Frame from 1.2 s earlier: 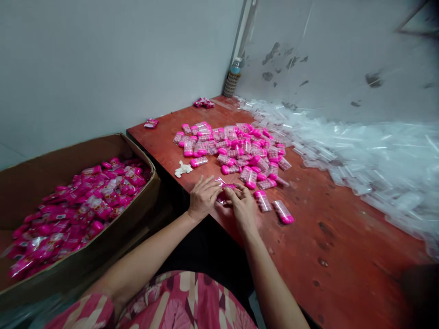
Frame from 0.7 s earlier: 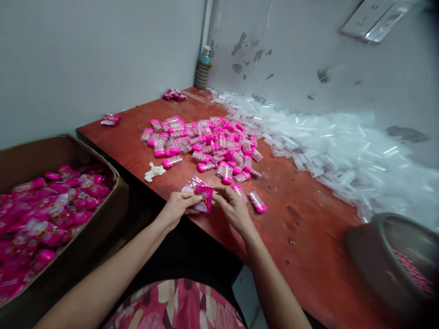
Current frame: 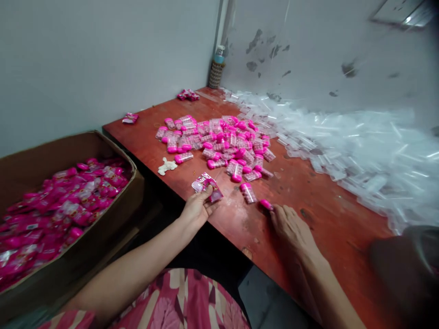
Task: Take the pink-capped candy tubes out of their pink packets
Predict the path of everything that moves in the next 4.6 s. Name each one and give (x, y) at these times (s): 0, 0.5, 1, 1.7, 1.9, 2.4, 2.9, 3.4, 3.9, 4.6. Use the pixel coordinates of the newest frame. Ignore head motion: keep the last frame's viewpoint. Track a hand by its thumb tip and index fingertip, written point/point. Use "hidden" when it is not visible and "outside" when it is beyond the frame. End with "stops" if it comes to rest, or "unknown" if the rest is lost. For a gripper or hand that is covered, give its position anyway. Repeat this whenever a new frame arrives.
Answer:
pink-capped candy tube: (268, 207) (224, 212) (221, 208) (218, 208) (215, 206) (111, 165) hidden hidden hidden hidden
pink-capped candy tube: (248, 193) (248, 193) (248, 193) (248, 193) (248, 193) (248, 193) (248, 193) (248, 193) (248, 193) (223, 205)
pink printed packet: (213, 191) (215, 191) (220, 189) (220, 193) (214, 191) (106, 165) hidden hidden hidden hidden
left hand: (212, 187)/(213, 189) (218, 191)/(216, 194) (224, 198)/(224, 202) (223, 201)/(222, 208) (217, 198)/(219, 203) (124, 171)/(145, 164) (181, 174)/(180, 164) (203, 187)/(208, 182) (209, 194)/(211, 197) (208, 184)/(208, 187)
right hand: (271, 214)/(269, 209) (226, 214)/(222, 218) (222, 212)/(221, 214) (225, 211)/(221, 213) (221, 216)/(222, 208) (222, 205)/(221, 206) (222, 206)/(220, 209) (215, 191)/(219, 185) (221, 189)/(221, 187) (223, 210)/(220, 215)

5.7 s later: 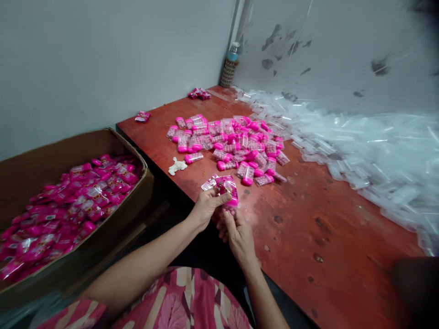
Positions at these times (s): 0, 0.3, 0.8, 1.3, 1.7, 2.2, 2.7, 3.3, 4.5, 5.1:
pink-capped candy tube: (230, 208) (230, 206) (223, 200) hidden hidden hidden hidden hidden hidden hidden
pink-capped candy tube: (248, 175) (248, 175) (248, 175) (248, 175) (248, 175) (248, 175) (249, 175) (247, 190) (223, 205) (221, 202)
pink printed packet: hidden hidden hidden hidden (217, 187) (218, 189) (207, 186) (206, 181) (213, 183) (218, 186)
left hand: (232, 195)/(229, 200) (234, 201)/(231, 207) (226, 204)/(227, 211) (211, 188)/(211, 176) (215, 189)/(219, 182) (214, 188)/(217, 191) (206, 189)/(205, 192) (206, 180)/(207, 182) (212, 181)/(214, 187) (221, 190)/(220, 196)
right hand: (227, 212)/(224, 217) (228, 213)/(224, 219) (226, 211)/(228, 206) (230, 202)/(229, 202) (228, 193)/(231, 186) (227, 187)/(233, 181) (250, 177)/(248, 173) (244, 193)/(245, 191) (220, 206)/(220, 209) (219, 206)/(219, 210)

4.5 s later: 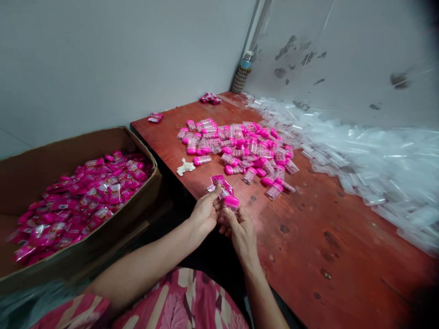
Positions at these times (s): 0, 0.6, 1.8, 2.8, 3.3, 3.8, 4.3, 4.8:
pink-capped candy tube: (230, 208) (228, 205) (175, 172) hidden hidden hidden hidden hidden
pink-capped candy tube: (274, 190) (274, 190) (274, 190) (274, 190) (277, 186) (274, 197) (242, 209) (231, 206)
pink printed packet: (221, 186) (226, 190) (169, 167) hidden hidden hidden hidden hidden
pink printed packet: hidden hidden hidden (232, 199) (221, 195) (217, 189) (218, 187) (224, 188)
left hand: (220, 184)/(222, 190) (229, 194)/(227, 200) (177, 179)/(187, 177) (234, 201)/(235, 204) (223, 192)/(222, 195) (217, 185)/(217, 186) (218, 182)/(218, 185) (224, 185)/(226, 194)
right hand: (227, 209)/(227, 213) (225, 209)/(225, 214) (230, 209)/(232, 208) (240, 196)/(243, 191) (273, 185)/(282, 193) (267, 199)/(280, 196) (244, 210)/(240, 218) (232, 209)/(227, 214)

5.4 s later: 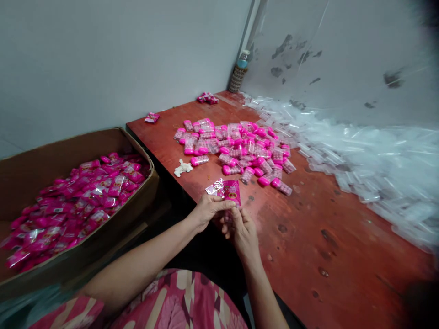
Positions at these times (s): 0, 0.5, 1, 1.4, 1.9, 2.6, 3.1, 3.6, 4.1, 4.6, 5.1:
pink-capped candy tube: (231, 205) (216, 197) hidden hidden hidden hidden hidden hidden hidden hidden hidden
pink-capped candy tube: (281, 186) (281, 186) (281, 186) (281, 186) (281, 186) (238, 210) (232, 209) (230, 208) (233, 207) (227, 207) (206, 191)
pink printed packet: (232, 193) (214, 190) hidden hidden hidden hidden hidden hidden hidden hidden hidden
pink printed packet: hidden hidden hidden (228, 193) (227, 196) (219, 187) (223, 188) (230, 189) (232, 193) (227, 192) (203, 184)
left hand: (234, 203)/(232, 211) (214, 200)/(217, 203) (219, 195)/(221, 187) (221, 196)/(225, 189) (227, 199)/(226, 202) (220, 185)/(220, 188) (222, 186)/(224, 192) (229, 192)/(230, 199) (236, 202)/(235, 209) (231, 200)/(231, 205) (205, 194)/(209, 196)
right hand: (233, 208)/(228, 214) (226, 209)/(229, 203) (233, 206)/(231, 208) (232, 192)/(236, 186) (257, 186)/(255, 183) (237, 217)/(235, 214) (230, 215)/(229, 214) (227, 212)/(227, 215) (232, 211)/(230, 215) (231, 219)/(232, 214) (233, 211)/(235, 209)

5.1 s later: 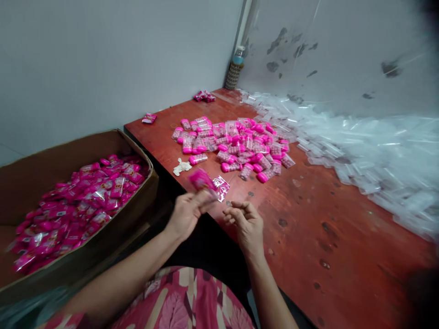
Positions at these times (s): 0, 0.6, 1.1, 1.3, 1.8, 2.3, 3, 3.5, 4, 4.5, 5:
pink-capped candy tube: (265, 175) (265, 175) (265, 175) (265, 175) (265, 175) (265, 176) (240, 203) (232, 205) (231, 203) stops
pink printed packet: hidden hidden (227, 188) (223, 188) (208, 187) (214, 188) (218, 184) (220, 187) (227, 185) (230, 185) (232, 189)
left hand: (204, 191)/(208, 193) (217, 190)/(221, 186) (223, 195)/(228, 188) (220, 190)/(219, 180) (206, 188)/(210, 192) (212, 189)/(215, 190) (217, 182)/(217, 184) (221, 184)/(221, 188) (230, 189)/(228, 197) (233, 193)/(229, 201) (236, 199)/(233, 209)
right hand: (232, 207)/(235, 205) (235, 205)/(234, 207) (227, 189)/(235, 180) (226, 189)/(235, 180) (223, 186)/(231, 177) (267, 177)/(264, 172) (240, 207)/(235, 211) (230, 211)/(227, 217) (228, 209)/(227, 214) (229, 208)/(229, 215) (233, 204)/(227, 213)

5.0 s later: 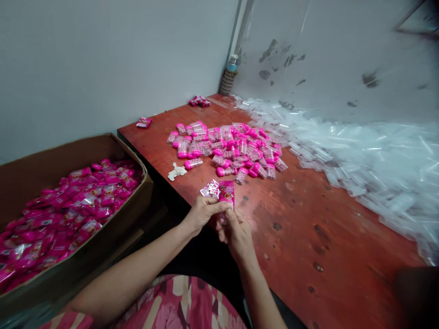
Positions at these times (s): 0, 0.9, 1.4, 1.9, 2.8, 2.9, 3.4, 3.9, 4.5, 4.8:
pink-capped candy tube: (241, 175) (241, 175) (241, 175) (241, 175) (236, 195) (225, 205) (222, 206) (222, 204) (188, 184) hidden
pink printed packet: hidden hidden (225, 197) (217, 201) (206, 188) (207, 188) (218, 190) (222, 192) (183, 178) hidden
left hand: (230, 204)/(228, 215) (211, 194)/(209, 182) (221, 203)/(225, 192) (220, 200)/(219, 204) (204, 184)/(206, 186) (205, 183)/(207, 186) (215, 187)/(218, 193) (226, 201)/(224, 208) (187, 190)/(193, 191) (206, 193)/(206, 180)
right hand: (228, 210)/(222, 218) (226, 206)/(225, 207) (229, 196)/(233, 190) (230, 191)/(231, 191) (238, 195)/(235, 204) (228, 207)/(225, 215) (222, 210)/(218, 216) (226, 207)/(219, 214) (222, 210)/(224, 207) (225, 207)/(224, 209)

